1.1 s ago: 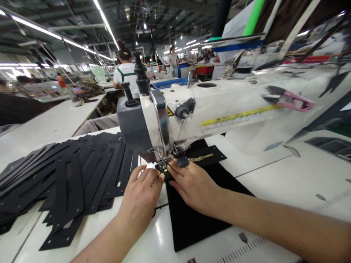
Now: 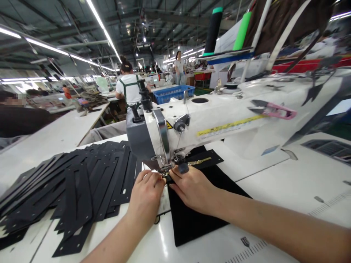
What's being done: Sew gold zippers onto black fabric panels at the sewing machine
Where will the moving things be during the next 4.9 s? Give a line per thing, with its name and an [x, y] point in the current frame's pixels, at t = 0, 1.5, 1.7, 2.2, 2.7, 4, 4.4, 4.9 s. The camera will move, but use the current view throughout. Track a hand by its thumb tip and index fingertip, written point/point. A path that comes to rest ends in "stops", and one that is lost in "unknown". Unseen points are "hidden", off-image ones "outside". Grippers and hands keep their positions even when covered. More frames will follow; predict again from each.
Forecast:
black fabric panel with gold zipper and trim: [204, 197] [189, 197] [189, 208] [200, 254] [189, 236] [188, 225] [192, 214] [211, 219]
left hand: [162, 183]/[166, 185] [158, 192]/[165, 193] [161, 225]/[170, 217] [172, 220]/[182, 214] [172, 204]/[177, 207] [166, 190]/[178, 188] [165, 183]/[172, 185] [163, 233]/[171, 223]
right hand: [172, 184]/[169, 178] [200, 185]/[186, 170] [216, 226]/[196, 212] [198, 190]/[213, 208] [208, 236]/[196, 223] [273, 189]/[240, 186] outside [209, 169]/[200, 160]

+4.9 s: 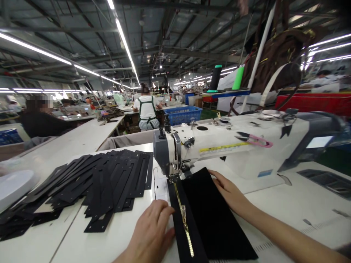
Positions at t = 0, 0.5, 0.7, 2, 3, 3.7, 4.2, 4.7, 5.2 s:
black fabric panel with gold zipper and trim: [208, 218] [207, 215] [209, 216] [200, 210] [206, 217] [199, 208] [200, 205] [194, 194] [188, 189]
left hand: [170, 223]/[177, 216] [177, 200]/[182, 197] [177, 200]/[179, 205] [170, 199]/[174, 188] [175, 197]/[180, 194] [177, 212]/[183, 210] [178, 207]/[183, 205] [175, 197]/[180, 195] [173, 188]/[175, 190]
right hand: [210, 179]/[203, 172] [205, 195]/[198, 194] [202, 183]/[196, 185] [185, 198]/[178, 185] [183, 193]/[178, 182] [190, 211]/[179, 199] [187, 209]/[179, 195] [183, 195]/[176, 187] [180, 184]/[173, 182]

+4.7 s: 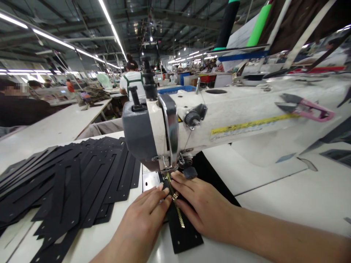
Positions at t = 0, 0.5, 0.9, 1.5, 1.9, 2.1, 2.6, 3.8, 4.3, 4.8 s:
black fabric panel with gold zipper and trim: [195, 197] [186, 189] [183, 187] [193, 183] [188, 169] [196, 182] [196, 171] [192, 168] [191, 166] [193, 165]
left hand: [167, 208]/[174, 201] [164, 190]/[168, 190] [162, 197]/[169, 191] [160, 208]/[171, 203] [164, 197]/[164, 198] [166, 204]/[171, 206] [165, 191]/[170, 191] [164, 189]/[166, 188] [164, 186]/[165, 186] [163, 186]/[164, 186]
right hand: [179, 199]/[169, 187] [174, 183]/[165, 181] [175, 177]/[172, 175] [178, 222]/[168, 198] [175, 192]/[169, 196] [183, 208]/[170, 199] [177, 192]/[167, 188] [178, 182]/[165, 183] [175, 182]/[166, 184] [176, 180]/[169, 181]

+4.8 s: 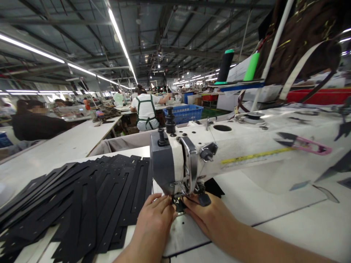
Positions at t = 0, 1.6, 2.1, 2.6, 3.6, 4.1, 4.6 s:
black fabric panel with gold zipper and trim: [206, 188] [230, 213] [231, 230] [236, 244] [222, 238] [221, 237] [219, 232]
left hand: [177, 209]/[177, 209] [161, 233]/[171, 240] outside/[246, 254] [192, 247]/[193, 241] [178, 217]/[181, 214] [175, 211]/[178, 211] [174, 208]/[177, 209]

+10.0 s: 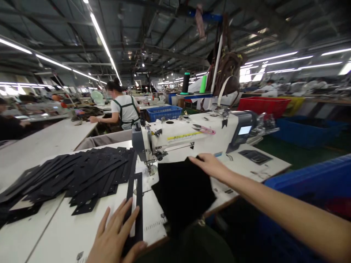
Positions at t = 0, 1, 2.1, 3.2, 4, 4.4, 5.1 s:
black fabric panel with gold zipper: [184, 196] [172, 184] [181, 190] [202, 187] [188, 199] [188, 191] [184, 191]
left hand: [139, 240]/[143, 209] [156, 190]/[159, 189] [165, 198]/[166, 201] [172, 169]/[175, 170] [178, 224]/[168, 181] [177, 216]/[166, 177] [177, 227]/[179, 200]
right hand: [189, 160]/[193, 163] [187, 189]/[186, 193] [188, 168]/[190, 170] [217, 161]/[213, 163] [187, 166]/[191, 170] [184, 168]/[183, 164] [177, 188]/[169, 182]

